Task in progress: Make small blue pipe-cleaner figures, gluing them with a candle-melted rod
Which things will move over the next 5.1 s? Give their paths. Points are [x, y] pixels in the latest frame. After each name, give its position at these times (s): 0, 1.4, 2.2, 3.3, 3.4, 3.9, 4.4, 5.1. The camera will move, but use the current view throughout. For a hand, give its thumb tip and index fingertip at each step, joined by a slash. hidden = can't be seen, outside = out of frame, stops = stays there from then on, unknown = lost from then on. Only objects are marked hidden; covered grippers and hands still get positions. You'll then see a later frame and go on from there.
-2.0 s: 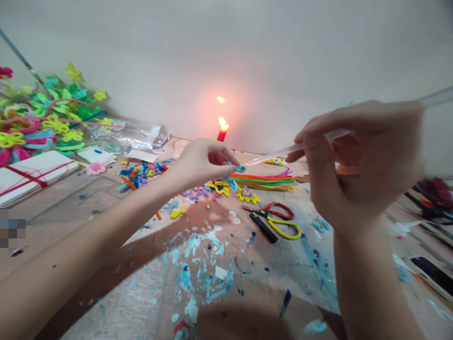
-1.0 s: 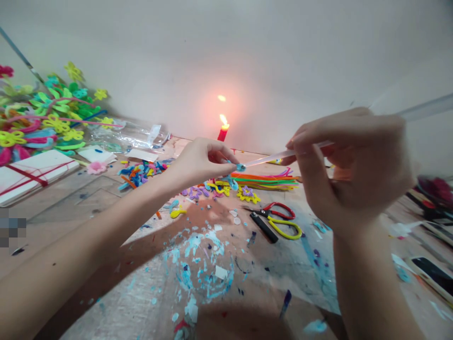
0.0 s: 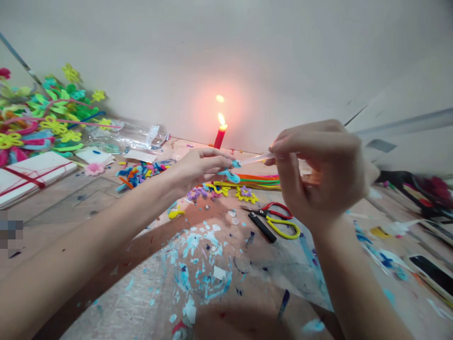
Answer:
translucent glue rod: [311, 148] [291, 139] [278, 143] [296, 144] [296, 144] [297, 144] [276, 146] [252, 158]
small light-blue pipe-cleaner figure: [231, 171] [235, 159] [235, 159] [228, 161] [228, 161] [228, 160] [228, 157] [232, 167]
left hand: [235, 163]/[232, 162] [237, 157]/[238, 154] [236, 158]/[234, 157] [225, 160]/[226, 158] [224, 160]/[227, 158] [228, 156]/[227, 157] [225, 153]/[224, 153] [231, 162]/[227, 163]
right hand: [278, 156]/[264, 153] [254, 151]/[250, 151] [242, 158]/[242, 158] [262, 151]/[251, 149] [262, 150]/[250, 149] [256, 154]/[245, 151] [257, 149]/[252, 149] [233, 164]/[231, 169]

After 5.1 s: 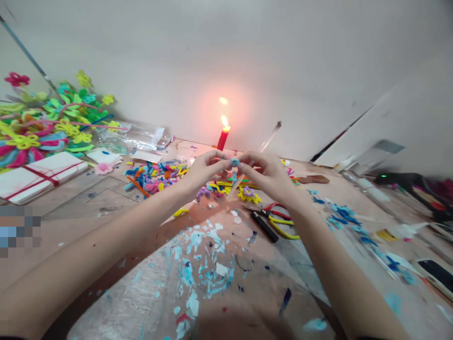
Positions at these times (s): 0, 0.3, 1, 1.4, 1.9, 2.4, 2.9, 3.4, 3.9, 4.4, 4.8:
translucent glue rod: [254, 159] [251, 162] [256, 150] [259, 153] [263, 154] [253, 160] [250, 161] [239, 166] [253, 155] [249, 159] [246, 160]
small light-blue pipe-cleaner figure: [234, 167] [234, 168] [236, 149] [240, 150] [244, 151] [232, 161] [220, 157] [216, 157] [219, 163] stops
left hand: [234, 163]/[230, 164] [234, 164]/[230, 166] [238, 155]/[238, 144] [241, 159]/[235, 151] [232, 145]/[235, 154] [225, 137]/[228, 145] [224, 131]/[226, 139] [221, 131]/[222, 139] [226, 140]/[226, 148] [233, 145]/[232, 153] [232, 145]/[232, 152]
right hand: [236, 164]/[234, 169] [235, 165]/[234, 170] [242, 147]/[242, 153] [245, 149]/[245, 155] [249, 150]/[251, 157] [237, 161]/[235, 168] [231, 168]/[226, 168] [219, 175]/[223, 179] [232, 157]/[231, 164] [228, 157]/[228, 166] [224, 160]/[225, 167]

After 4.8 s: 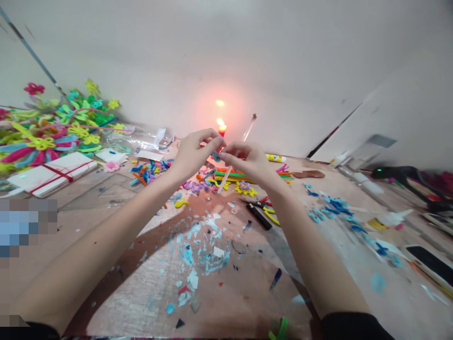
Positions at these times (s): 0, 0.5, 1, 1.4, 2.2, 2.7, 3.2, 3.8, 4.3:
translucent glue rod: [237, 153] [238, 146] [239, 144] [240, 144] [242, 144] [242, 144] [242, 145] [246, 143] [242, 144]
left hand: [224, 140]/[225, 147] [213, 135]/[218, 139] [212, 132]/[217, 137] [211, 131]/[216, 137] [211, 128]/[214, 134] [210, 127]/[213, 134] [211, 126]/[213, 134] [213, 126]/[214, 135] [223, 128]/[222, 140]
right hand: [218, 153]/[220, 161] [210, 157]/[215, 149] [215, 153]/[215, 150] [215, 154]/[215, 151] [214, 152]/[218, 152] [213, 153]/[218, 153] [214, 155]/[215, 149] [226, 146]/[224, 150] [217, 159]/[215, 156]

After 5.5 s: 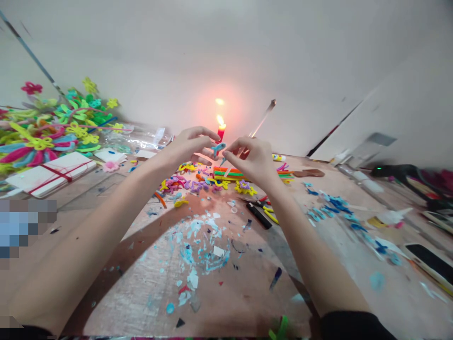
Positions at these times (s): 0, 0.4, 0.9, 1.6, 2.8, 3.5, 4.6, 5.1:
left hand: [217, 144]/[219, 141] [223, 147]/[221, 144] [222, 144]/[219, 140] [224, 145]/[220, 142] stops

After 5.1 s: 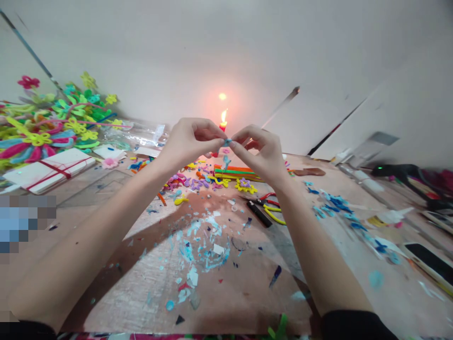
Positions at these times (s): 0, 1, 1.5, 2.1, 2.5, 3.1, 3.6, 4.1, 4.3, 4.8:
translucent glue rod: [257, 134] [254, 133] [265, 129] [263, 130] [262, 131] [262, 132] [258, 139] [275, 135] [282, 135] [284, 134]
small light-blue pipe-cleaner figure: [227, 146] [226, 150] [236, 138] [234, 135] [232, 141] [229, 145] [231, 149] [230, 153] [230, 159] [248, 174]
left hand: [227, 144]/[226, 142] [224, 144]/[227, 143] [232, 147]/[230, 138] [234, 148]/[223, 135] [231, 145]/[231, 142] [231, 142]/[230, 146] [235, 147]/[231, 153] [234, 152]/[232, 155] [233, 157]/[228, 161] [239, 168]/[244, 167]
right hand: [230, 144]/[232, 147] [231, 146]/[233, 150] [242, 135]/[246, 143] [238, 131]/[243, 142] [238, 136]/[245, 145] [235, 138]/[237, 145] [246, 129]/[246, 136] [270, 122]/[271, 128] [276, 119]/[278, 125] [272, 117]/[274, 125]

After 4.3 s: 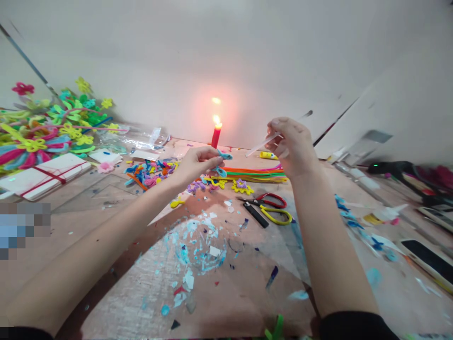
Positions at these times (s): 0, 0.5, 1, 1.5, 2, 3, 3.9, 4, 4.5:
translucent glue rod: [275, 136] [275, 135] [276, 131] [263, 134] [260, 134] [294, 123] [247, 122] stops
small light-blue pipe-cleaner figure: [224, 161] [242, 175] [235, 179] [220, 180] [216, 185] [190, 160] [192, 162] stops
left hand: [227, 158]/[223, 162] [232, 169]/[238, 168] [234, 153]/[237, 151] [238, 156]/[241, 158] [234, 160]/[239, 159] [200, 123]/[206, 122] [204, 130]/[206, 129] [205, 131]/[206, 129] [206, 132]/[208, 132]
right hand: [267, 121]/[270, 127] [263, 119]/[265, 127] [254, 127]/[258, 132] [241, 140]/[241, 144] [238, 140]/[239, 146] [271, 101]/[278, 117] [237, 116]/[239, 114] [239, 113]/[238, 116] [242, 107]/[238, 119]

